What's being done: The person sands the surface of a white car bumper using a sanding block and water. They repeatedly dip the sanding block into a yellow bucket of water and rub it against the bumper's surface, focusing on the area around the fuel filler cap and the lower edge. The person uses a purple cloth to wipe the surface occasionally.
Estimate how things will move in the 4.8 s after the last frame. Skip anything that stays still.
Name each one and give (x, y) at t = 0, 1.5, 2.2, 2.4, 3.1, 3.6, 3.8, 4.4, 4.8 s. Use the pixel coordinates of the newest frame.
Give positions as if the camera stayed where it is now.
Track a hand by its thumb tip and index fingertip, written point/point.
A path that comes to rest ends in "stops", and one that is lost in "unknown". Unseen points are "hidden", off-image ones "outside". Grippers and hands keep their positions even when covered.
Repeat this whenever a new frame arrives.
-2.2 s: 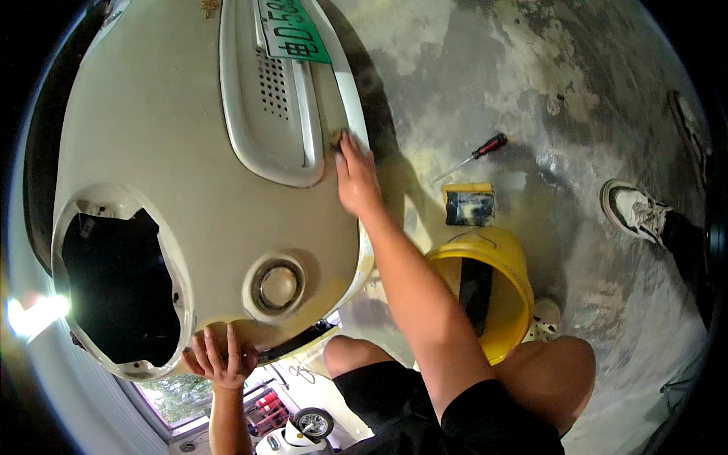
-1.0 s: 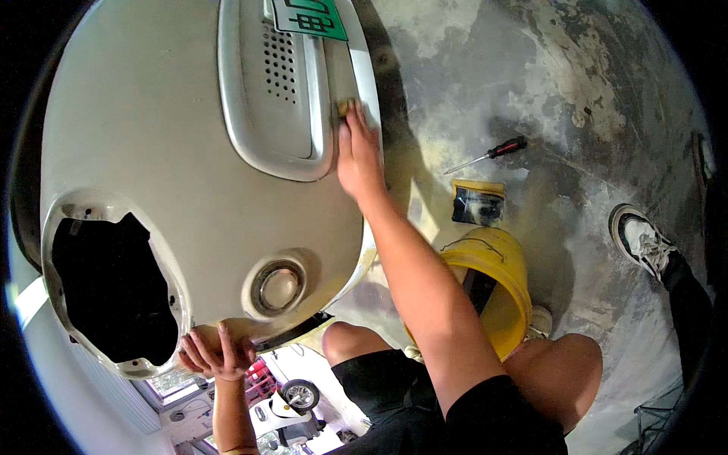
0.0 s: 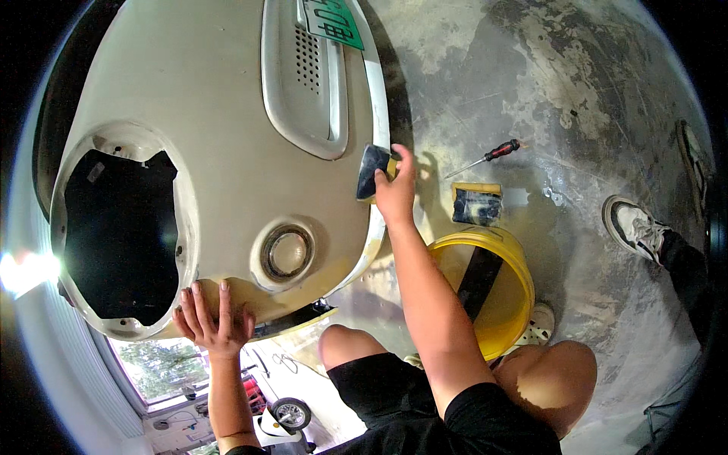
small black and yellow sanding block: (374, 173) (366, 127) (357, 136) (348, 195) (349, 182) (354, 188) (385, 139) (349, 168) (356, 138)
left hand: (244, 309)/(221, 280) (243, 310)/(217, 283) (243, 314)/(218, 288) (241, 320)/(215, 296) (246, 321)/(219, 295) stops
right hand: (378, 172)/(387, 150) (359, 163)/(357, 113) (360, 150)/(356, 101) (352, 208)/(342, 158) (350, 195)/(350, 144) (349, 205)/(351, 160) (374, 155)/(396, 119) (351, 169)/(349, 128) (354, 147)/(357, 111)

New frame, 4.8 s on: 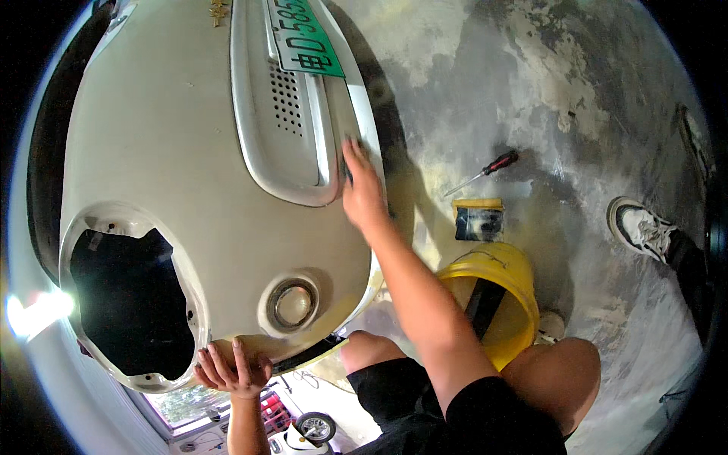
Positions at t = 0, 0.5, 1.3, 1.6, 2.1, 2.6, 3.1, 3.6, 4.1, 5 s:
small black and yellow sanding block: (349, 168) (354, 197) (335, 217) (338, 213) (333, 241) (360, 179) (357, 222) (327, 234) (299, 236) (226, 179)
left hand: (261, 357)/(231, 338) (259, 361)/(232, 343) (263, 356)/(233, 334) (261, 350)/(233, 328) (256, 350)/(231, 329) (260, 343)/(237, 322) (258, 340)/(235, 323) (260, 341)/(236, 323) stops
right hand: (348, 177)/(347, 140) (354, 212)/(353, 177) (330, 236)/(336, 199) (334, 228)/(339, 194) (329, 259)/(328, 226) (357, 190)/(359, 162) (359, 230)/(366, 212) (322, 237)/(325, 223) (300, 246)/(284, 220) (230, 202)/(231, 161)

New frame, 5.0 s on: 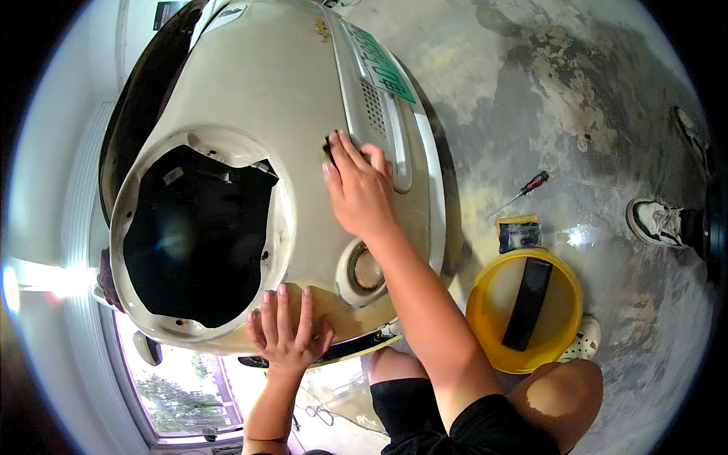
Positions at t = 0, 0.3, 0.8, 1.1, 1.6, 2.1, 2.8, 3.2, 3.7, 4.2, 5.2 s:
small black and yellow sanding block: (330, 150) (303, 155) (313, 145) (336, 139) (352, 183) (332, 125) (281, 150) (272, 159) (270, 146) (296, 179) (305, 169)
right hand: (330, 169)/(336, 138) (307, 179)/(310, 148) (313, 166)/(318, 138) (338, 156)/(341, 130) (351, 199)/(354, 173) (328, 145)/(341, 125) (284, 165)/(285, 136) (279, 177)/(279, 147) (274, 160)/(273, 125) (292, 190)/(291, 155) (309, 178)/(314, 148)

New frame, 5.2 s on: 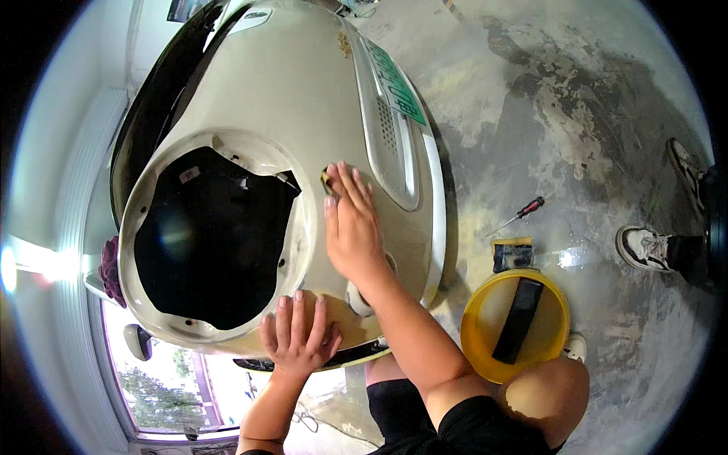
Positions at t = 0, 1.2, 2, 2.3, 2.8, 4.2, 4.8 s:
small black and yellow sanding block: (328, 182) (324, 183) (362, 200) (363, 186) (368, 198) (380, 203) (391, 221)
right hand: (331, 190)/(336, 163) (325, 185)/(332, 159) (366, 215)/(367, 192) (365, 201)/(364, 179) (371, 208)/(368, 187) (386, 222)/(381, 197) (402, 233)/(400, 212)

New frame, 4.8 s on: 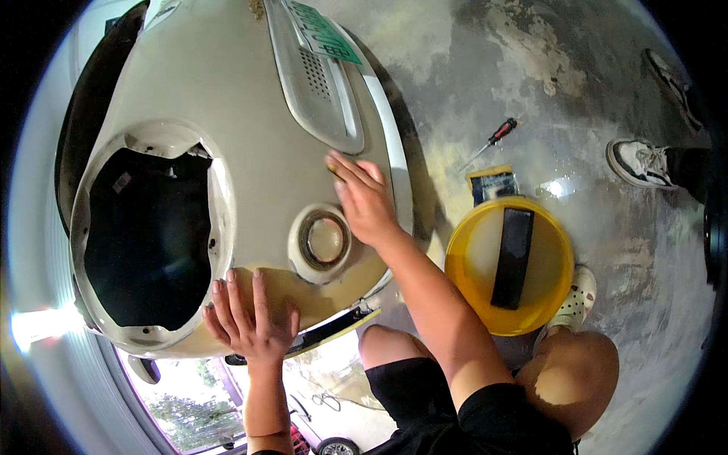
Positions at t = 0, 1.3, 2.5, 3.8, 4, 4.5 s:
small black and yellow sanding block: (336, 172) (264, 159) (328, 200) (297, 206) (333, 188) (332, 194)
right hand: (352, 183)/(343, 160) (290, 173)/(266, 152) (328, 207)/(318, 194) (322, 207)/(309, 203) (333, 191)/(321, 186) (339, 195)/(335, 188)

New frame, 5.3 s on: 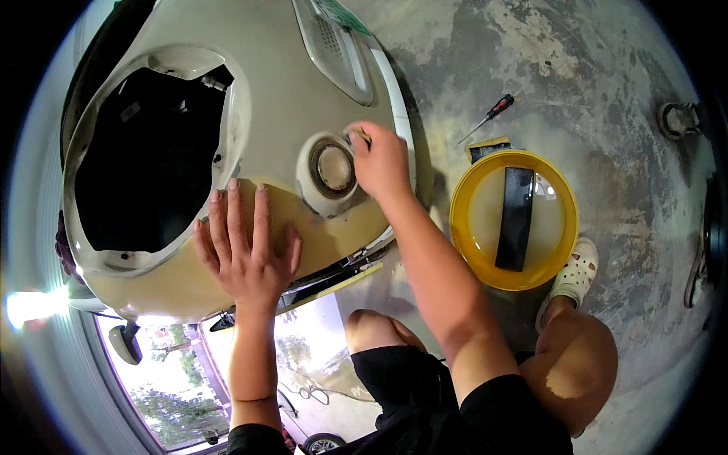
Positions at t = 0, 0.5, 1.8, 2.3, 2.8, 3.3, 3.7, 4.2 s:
small black and yellow sanding block: (362, 136) (425, 198) (349, 144) (362, 183) (348, 221) (331, 222) (320, 207) (302, 152)
left hand: (282, 227)/(259, 188) (278, 226)/(257, 189) (284, 227)/(261, 190) (280, 230)/(259, 190) (280, 225)/(259, 188) (277, 224)/(257, 187) (268, 223)/(256, 187) (275, 225)/(263, 192)
right hand: (354, 140)/(354, 135) (428, 198)/(430, 192) (351, 147)/(345, 133) (356, 185)/(354, 169) (343, 227)/(350, 193) (324, 228)/(320, 199) (315, 219)/(304, 189) (310, 167)/(313, 147)

